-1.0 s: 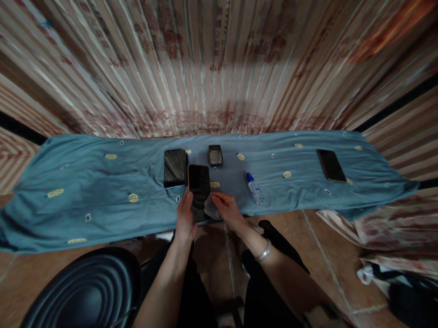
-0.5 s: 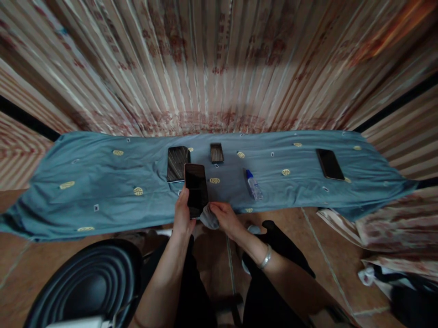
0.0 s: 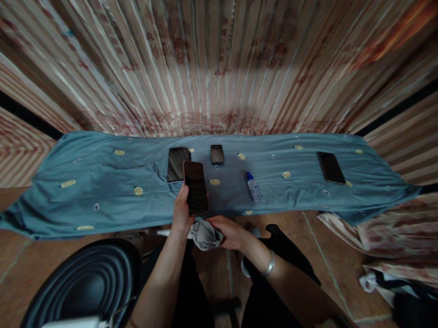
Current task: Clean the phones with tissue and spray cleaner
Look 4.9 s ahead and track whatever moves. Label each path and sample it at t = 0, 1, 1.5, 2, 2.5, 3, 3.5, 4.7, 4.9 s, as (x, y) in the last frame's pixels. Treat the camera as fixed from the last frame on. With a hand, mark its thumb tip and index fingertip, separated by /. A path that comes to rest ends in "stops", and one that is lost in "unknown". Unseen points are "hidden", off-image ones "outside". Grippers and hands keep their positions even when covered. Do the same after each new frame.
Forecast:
black smartphone with copper edges: (196, 188) (217, 210) (213, 212) (215, 218) (215, 217) (217, 212) (217, 204) (202, 193) (200, 191)
crumpled white tissue: (205, 234) hidden hidden (213, 198) (216, 198) (226, 185) (232, 184) (214, 205) (211, 215)
left hand: (189, 184)/(192, 178) (206, 193)/(218, 194) (204, 195)/(213, 196) (206, 201)/(215, 200) (211, 202)/(220, 201) (213, 204)/(221, 199) (213, 199)/(217, 193) unknown
right hand: (202, 221)/(204, 229) (214, 199)/(205, 192) (216, 206)/(201, 198) (217, 200)/(206, 196) (219, 197)/(210, 193) (228, 184)/(220, 182) (231, 175)/(229, 179) (212, 199)/(210, 204) (210, 209)/(211, 218)

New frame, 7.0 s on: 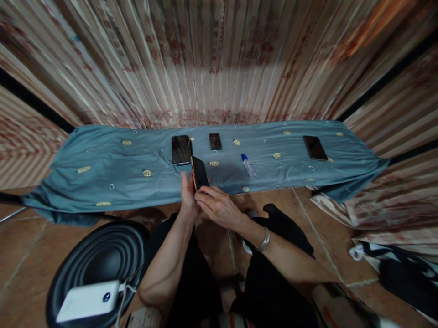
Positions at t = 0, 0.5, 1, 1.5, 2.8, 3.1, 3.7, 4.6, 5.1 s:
black smartphone with copper edges: (200, 177) (201, 176) (199, 177) (201, 184) (187, 184) (193, 185) (184, 184) (186, 183) (193, 179)
crumpled white tissue: (198, 195) (206, 190) (198, 196) (196, 179) hidden hidden (181, 204) (191, 199) (194, 196)
left hand: (182, 173)/(200, 168) (180, 170)/(200, 167) (180, 173)/(200, 168) (186, 176)/(203, 170) (174, 180)/(191, 176) (180, 180)/(196, 174) (162, 179)/(182, 171) (160, 180)/(181, 171) (171, 176)/(189, 169)
right hand: (199, 201)/(193, 198) (208, 187)/(202, 185) (197, 195)/(195, 197) (196, 178)/(194, 180) (185, 198)/(183, 201) (190, 189)/(187, 193) (184, 208)/(175, 208) (198, 204)/(188, 199) (200, 202)/(191, 198)

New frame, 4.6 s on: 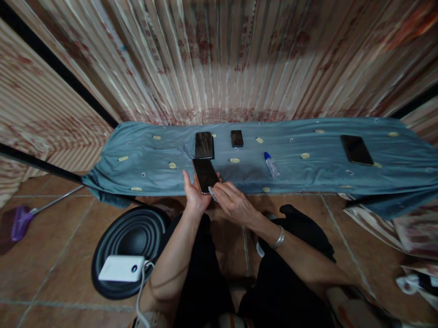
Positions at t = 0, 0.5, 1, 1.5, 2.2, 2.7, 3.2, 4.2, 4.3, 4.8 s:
black smartphone with copper edges: (207, 176) (213, 173) (215, 173) (213, 172) (212, 171) (223, 173) (226, 174) (238, 185) stops
crumpled white tissue: (211, 190) (214, 188) (218, 188) (215, 188) (228, 191) (239, 182) (239, 180) (248, 166) (247, 166) (244, 164)
left hand: (183, 171)/(203, 164) (193, 168)/(210, 162) (195, 167)/(213, 164) (196, 167)/(212, 162) (193, 165)/(210, 161) (212, 168)/(222, 164) (220, 170)/(219, 161) (236, 179)/(236, 171) (237, 180)/(238, 171) (240, 181)/(238, 171)
right hand: (217, 197)/(208, 191) (220, 194)/(211, 190) (224, 195)/(215, 189) (221, 194)/(212, 189) (229, 185)/(225, 182) (236, 174)/(233, 173) (238, 172)/(235, 171) (250, 165)/(245, 158) (249, 165)/(241, 158) (249, 167)/(236, 160)

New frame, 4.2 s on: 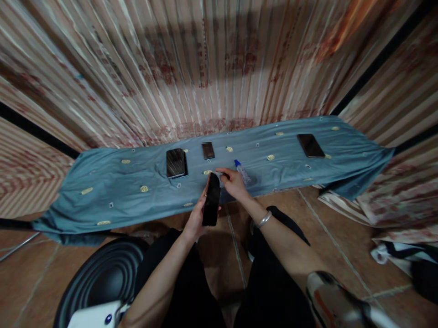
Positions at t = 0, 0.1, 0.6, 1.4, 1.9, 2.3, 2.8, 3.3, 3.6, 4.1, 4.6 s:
black smartphone with copper edges: (211, 200) (212, 200) (211, 201) (208, 202) (209, 199) (204, 197) (200, 192) (191, 189) (187, 189) (184, 189) (207, 196)
crumpled white tissue: (220, 178) (219, 178) (214, 177) (216, 178) (217, 179) (218, 178) (211, 184) (206, 197) (205, 208) (209, 208) (214, 179)
left hand: (207, 194)/(208, 185) (208, 195)/(210, 185) (210, 196)/(211, 185) (208, 196)/(210, 188) (206, 195)/(208, 189) (195, 192)/(209, 190) (190, 190)/(201, 186) (182, 186)/(191, 183) (176, 187)/(188, 181) (174, 189)/(184, 181) (196, 190)/(207, 186)
right hand: (221, 176)/(215, 171) (220, 177)/(212, 172) (219, 179)/(206, 175) (210, 187)/(199, 186) (219, 175)/(210, 173) (218, 173)/(214, 174) (207, 179)/(208, 180) (200, 192)/(201, 196) (197, 205)/(199, 209) (210, 204)/(206, 206) (217, 175)/(210, 170)

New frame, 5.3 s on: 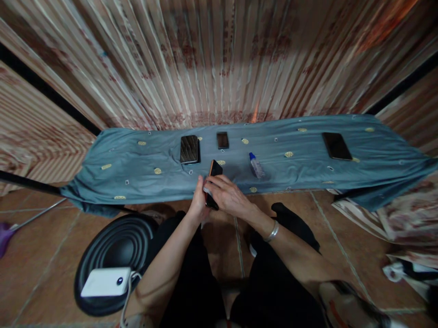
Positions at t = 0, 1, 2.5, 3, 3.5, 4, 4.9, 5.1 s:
black smartphone with copper edges: (213, 183) (204, 180) (198, 179) stops
left hand: (204, 174)/(215, 180) (199, 177)/(206, 176) (191, 177)/(201, 172) (190, 178)/(201, 174) stops
right hand: (211, 190)/(202, 189) (209, 198)/(201, 195) (209, 199)/(202, 194) (209, 200)/(204, 195) (209, 201)/(202, 196) (209, 200)/(204, 196) stops

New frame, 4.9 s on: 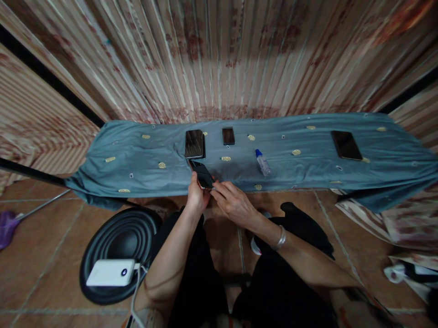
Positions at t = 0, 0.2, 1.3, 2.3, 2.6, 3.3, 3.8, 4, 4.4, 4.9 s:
black smartphone with copper edges: (203, 175) (203, 175) (208, 174) (210, 174) (209, 175) (211, 173) (207, 172) (207, 172) (215, 172) (221, 173)
crumpled white tissue: (211, 190) (214, 188) (217, 188) (212, 190) (219, 185) (215, 190) (231, 183) (230, 186) (230, 191) (233, 183)
left hand: (195, 173)/(205, 172) (195, 173)/(205, 170) (198, 172)/(211, 170) (203, 173)/(218, 176) (200, 171)/(211, 171) (202, 171)/(216, 170) (196, 169)/(208, 163) (197, 169)/(207, 163) (206, 171)/(216, 167) (213, 173)/(224, 168)
right hand: (216, 196)/(211, 194) (218, 197)/(211, 193) (220, 195)/(213, 193) (217, 197)/(209, 190) (225, 192)/(215, 187) (223, 194)/(214, 189) (234, 183)/(226, 180) (232, 181)/(228, 179) (227, 182)/(224, 187) (232, 176)/(227, 177)

